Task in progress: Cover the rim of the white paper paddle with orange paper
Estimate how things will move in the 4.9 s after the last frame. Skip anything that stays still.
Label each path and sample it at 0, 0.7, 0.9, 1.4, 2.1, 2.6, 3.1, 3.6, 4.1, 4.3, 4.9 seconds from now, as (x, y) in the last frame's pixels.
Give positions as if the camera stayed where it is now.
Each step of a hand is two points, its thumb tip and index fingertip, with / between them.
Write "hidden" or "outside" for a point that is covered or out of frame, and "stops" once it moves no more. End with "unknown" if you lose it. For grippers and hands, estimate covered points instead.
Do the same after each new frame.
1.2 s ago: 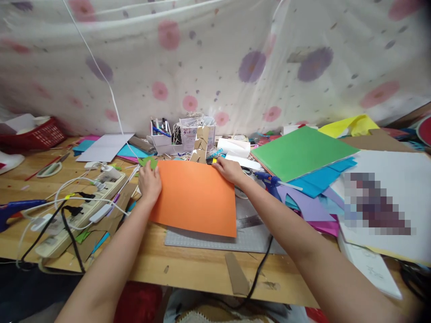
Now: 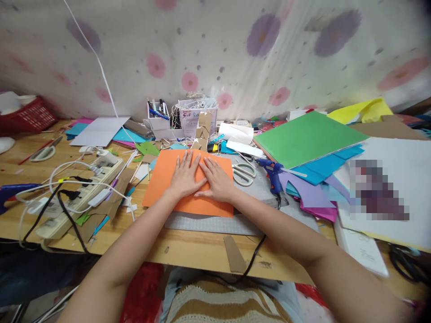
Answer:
orange paper sheet: (191, 185) (192, 185) (192, 185) (198, 183) (208, 187) (206, 190) stops
white paper paddle with cardboard backing: (203, 134) (204, 130) (206, 130) (230, 120) (251, 143) (253, 144) (254, 149) (249, 152) (245, 149) (241, 147) (235, 158)
left hand: (205, 179)/(198, 156) (191, 166)/(178, 152) (192, 166)/(178, 151) (203, 166)/(189, 139) (217, 167)/(213, 147) (218, 170)/(219, 155) (218, 180)/(220, 166) (217, 181)/(218, 166) (181, 175)/(178, 165) (179, 196)/(172, 189) (187, 202)/(178, 196)
right hand: (195, 196)/(199, 163) (197, 197)/(202, 163) (198, 197)/(204, 163) (203, 198)/(217, 161) (210, 193)/(230, 166) (210, 191)/(230, 167) (211, 192)/(229, 167) (209, 194)/(221, 166) (215, 174)/(224, 153) (213, 169)/(221, 151) (208, 169)/(218, 154)

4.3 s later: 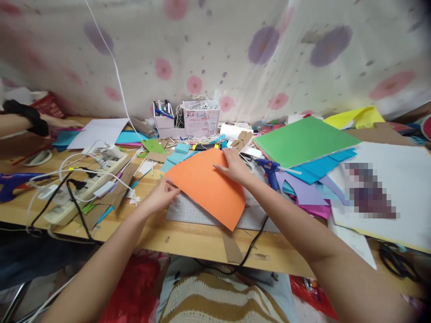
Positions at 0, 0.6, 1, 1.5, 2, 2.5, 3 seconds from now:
white paper paddle with cardboard backing: (240, 142) (239, 145) (244, 146) (249, 148) (251, 149) (238, 141) (239, 142)
left hand: (180, 189)/(174, 183) (188, 194)/(179, 190) (193, 189)/(190, 192) (195, 186)/(193, 192) (192, 190)/(191, 191) (192, 191)/(191, 191) (188, 188)/(185, 191)
right hand: (214, 166)/(222, 150) (209, 165)/(219, 152) (211, 163)/(221, 152) (212, 164)/(221, 152) (215, 161)/(221, 149) (216, 166)/(221, 156) (210, 173)/(215, 153)

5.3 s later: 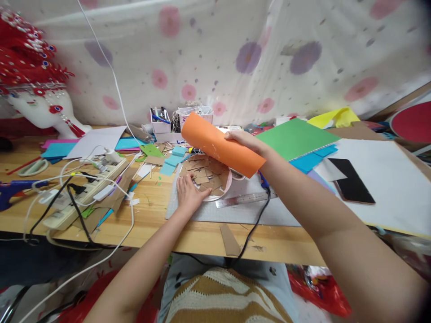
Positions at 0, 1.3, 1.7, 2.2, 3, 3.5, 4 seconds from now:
orange paper sheet: (221, 147) (210, 181) (210, 179) (211, 179) (208, 187) (205, 183) (204, 184)
white paper paddle with cardboard backing: (205, 175) (230, 147) stops
left hand: (208, 189)/(195, 176) (175, 174)/(175, 166) (198, 176)/(200, 167) (202, 191)/(201, 170) (199, 204)/(201, 172) (201, 177)/(200, 165) (205, 186)/(202, 166)
right hand: (225, 139)/(222, 143) (193, 201)/(193, 190) (198, 204)/(194, 186) (199, 203)/(199, 187) (201, 182)/(205, 168) unknown

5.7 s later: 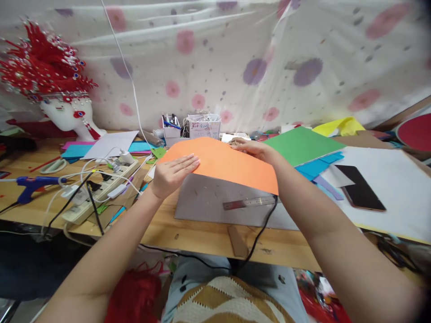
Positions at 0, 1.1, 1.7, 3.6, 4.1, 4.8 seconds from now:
orange paper sheet: (217, 164) (217, 164) (280, 125) (248, 215) (241, 216) (246, 214)
white paper paddle with cardboard backing: (236, 142) (238, 142) (251, 147) (225, 187) stops
left hand: (189, 169)/(202, 164) (199, 179)/(211, 177) (226, 164)/(234, 152) unknown

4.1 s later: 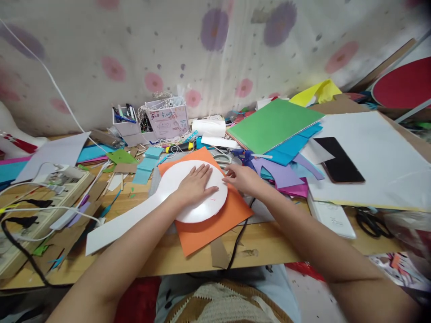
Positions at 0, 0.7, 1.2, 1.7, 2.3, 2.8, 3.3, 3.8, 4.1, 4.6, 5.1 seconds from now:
blue hot glue gun: (246, 158) (245, 153) (223, 145) (218, 138) (224, 133) (215, 144) (209, 145) (211, 145) (215, 146) (222, 147) (231, 151)
left hand: (218, 189)/(213, 170) (218, 188)/(214, 170) (218, 189)/(213, 170) (200, 161)/(198, 160) (190, 147)/(186, 151) (143, 167)/(136, 168) (205, 193)/(204, 171) (205, 192)/(203, 171) unknown
right hand: (226, 179)/(227, 177) (244, 159)/(246, 158) (222, 148)/(226, 152) (215, 138)/(221, 145) (224, 131)/(224, 141) (215, 146)/(222, 152) (208, 147)/(216, 152) (209, 147)/(217, 152) (213, 148)/(223, 153) (221, 150)/(232, 154) (231, 154)/(241, 156)

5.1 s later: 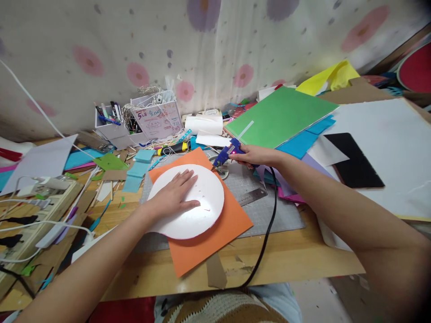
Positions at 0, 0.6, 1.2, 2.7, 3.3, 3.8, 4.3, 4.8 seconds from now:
orange paper sheet: (219, 235) (213, 235) (197, 239) hidden hidden (197, 239) hidden hidden
white paper paddle with cardboard backing: (189, 201) (184, 201) (170, 203) hidden hidden (170, 204) hidden hidden
blue hot glue gun: (228, 153) (240, 161) (225, 171) (230, 181) (231, 188) (232, 172) (220, 165) (217, 168)
left hand: (199, 203)/(198, 177) (193, 205)/(194, 178) (189, 202)/(187, 180) unknown
right hand: (227, 158)/(239, 160) (240, 166)/(243, 170) (223, 176)/(227, 181) (231, 186)/(241, 194) (230, 194)/(242, 201) (231, 179)/(235, 184) (220, 170)/(227, 176) (218, 170)/(226, 176)

